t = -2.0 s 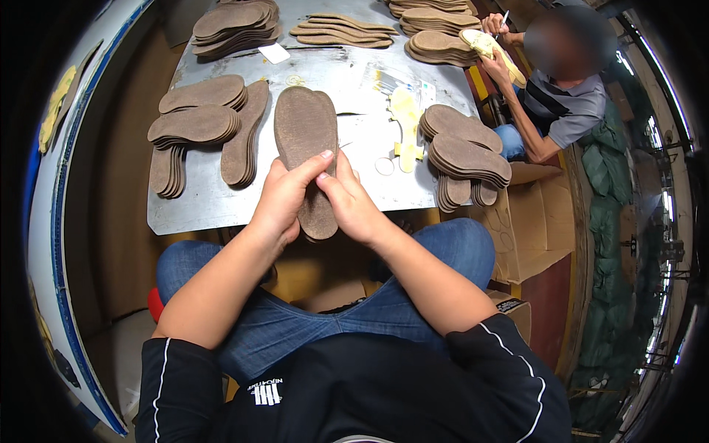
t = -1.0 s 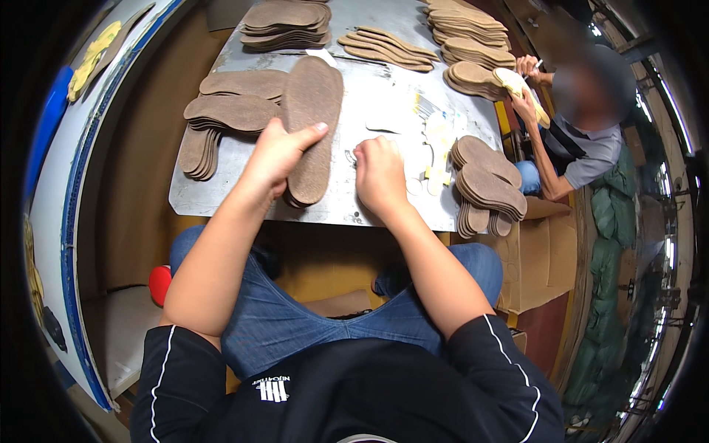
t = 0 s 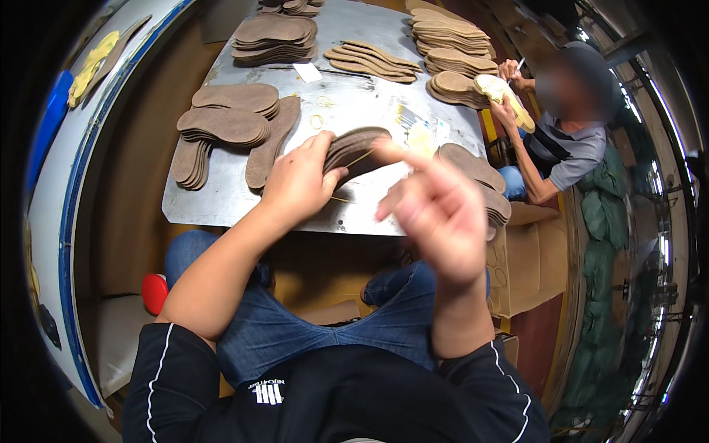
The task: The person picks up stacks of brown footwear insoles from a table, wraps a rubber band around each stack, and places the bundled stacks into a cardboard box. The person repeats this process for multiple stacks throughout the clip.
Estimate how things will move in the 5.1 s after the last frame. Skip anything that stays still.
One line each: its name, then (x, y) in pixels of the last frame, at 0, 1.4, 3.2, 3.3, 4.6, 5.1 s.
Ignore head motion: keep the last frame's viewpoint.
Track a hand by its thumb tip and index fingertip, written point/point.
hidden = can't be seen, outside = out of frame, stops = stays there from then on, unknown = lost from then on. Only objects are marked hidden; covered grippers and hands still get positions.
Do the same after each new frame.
stack of brown insoles: (346, 153) (432, 308) hidden hidden hidden hidden
stack of brown insoles: (224, 126) (224, 126) (224, 126) (224, 126) (240, 111) (257, 112)
yellow rubber band: (358, 159) (439, 300) hidden hidden hidden hidden
left hand: (340, 169)/(329, 140) (423, 283)/(418, 274) (310, 109)/(308, 102) (297, 102)/(296, 99) (241, 76)/(237, 75) (271, 90)/(268, 88)
right hand: (405, 201)/(380, 161) (450, 311)/(424, 294) (536, 331)/(544, 324) (543, 317)/(550, 308) (263, 114)/(271, 104) (326, 88)/(328, 92)

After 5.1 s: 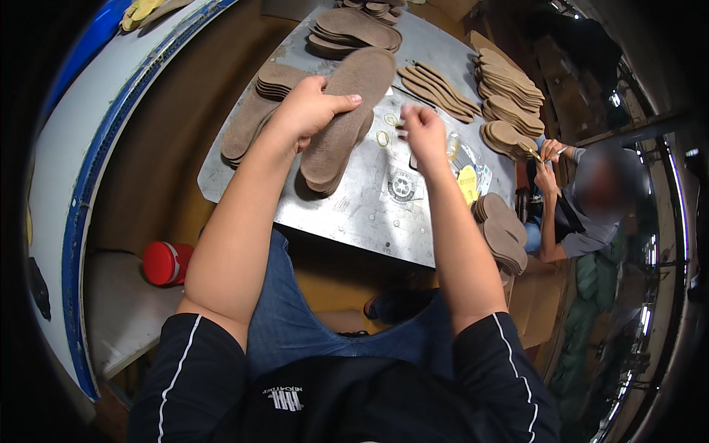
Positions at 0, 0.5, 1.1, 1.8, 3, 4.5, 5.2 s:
stack of brown insoles: (346, 116) (344, 112) (362, 149) (380, 176) (376, 178) (396, 193) (397, 199)
stack of brown insoles: (504, 246) (504, 246) (504, 246) (504, 246) (504, 246) (460, 181) (405, 193)
yellow rubber band: (382, 138) (379, 146) (440, 224) (536, 261) (528, 266) hidden (453, 235)
left hand: (364, 98)/(353, 92) (349, 86)/(360, 91) (383, 134)/(380, 130) (403, 165)/(398, 161) (402, 168)/(396, 160) (383, 138)/(417, 161) (426, 195)/(404, 163)
right hand: (403, 110)/(401, 113) (382, 150)/(386, 152) (430, 209)/(428, 212) (543, 257)/(543, 248) (537, 267)/(533, 262) (479, 242)/(463, 240) (446, 241)/(442, 231)

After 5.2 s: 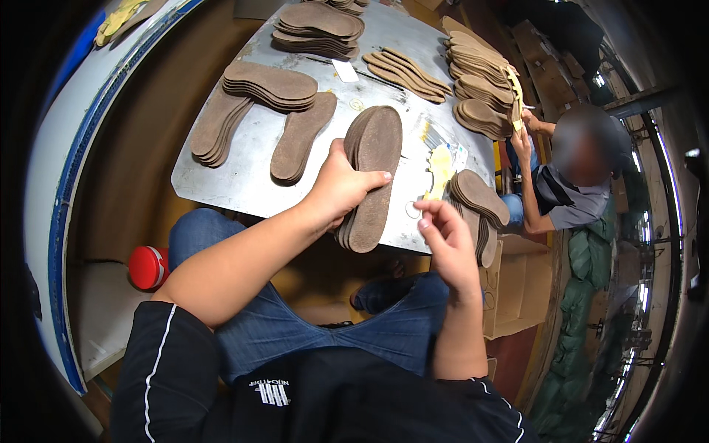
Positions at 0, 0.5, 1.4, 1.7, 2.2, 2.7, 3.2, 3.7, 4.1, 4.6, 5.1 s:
stack of brown insoles: (363, 181) (382, 195) (376, 180) (375, 188) (391, 225) (319, 126) (362, 175) (483, 316) (460, 404) (426, 387) hidden
stack of brown insoles: (373, 175) (387, 192) (378, 179) (377, 186) (397, 210) (318, 123) (362, 173) (483, 315) (460, 404) (426, 387) hidden
stack of brown insoles: (270, 85) (270, 85) (270, 85) (270, 85) (270, 85) (270, 85) (270, 85) (270, 85) (270, 85) (270, 85) (284, 88)
yellow rubber band: (421, 210) (406, 186) (382, 212) (387, 216) (356, 176) (328, 143) (367, 187) (472, 331) (453, 405) hidden hidden
left hand: (390, 172)/(368, 144) (409, 199)/(397, 165) (401, 174)/(371, 157) (390, 190)/(376, 155) (380, 209)/(412, 176) (332, 92)/(348, 113) (379, 144)/(392, 162) (368, 153)/(369, 156) (324, 114)/(323, 104) (345, 125)/(349, 118) (274, 68)/(263, 69)
right hand: (416, 218)/(411, 208) (415, 178)/(412, 176) (370, 231)/(381, 226) (419, 251)/(420, 222) (443, 192)/(433, 187) (456, 187)/(426, 176) (441, 205)/(415, 194) (495, 336)/(474, 314) (468, 402)/(457, 397) (461, 382)/(458, 384) (493, 284)/(500, 276)

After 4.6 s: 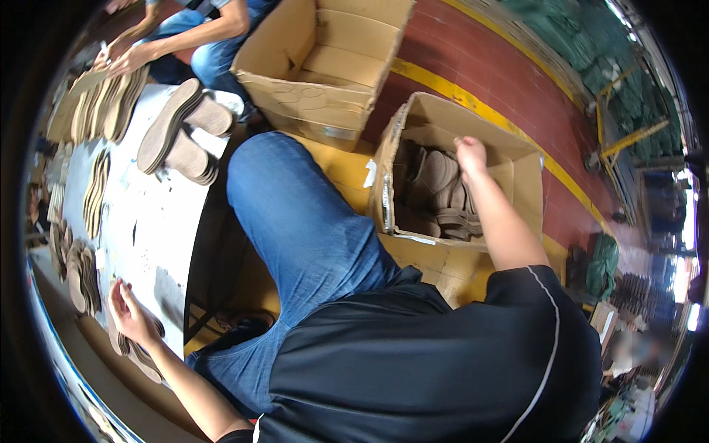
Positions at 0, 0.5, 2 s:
stack of brown insoles: (117, 336) (115, 322) (108, 275)
left hand: (120, 288)/(117, 280) (107, 332)/(110, 335) (98, 329)/(97, 322)
right hand: (453, 136)/(459, 137) (187, 183)/(174, 178) (107, 252)/(97, 258)

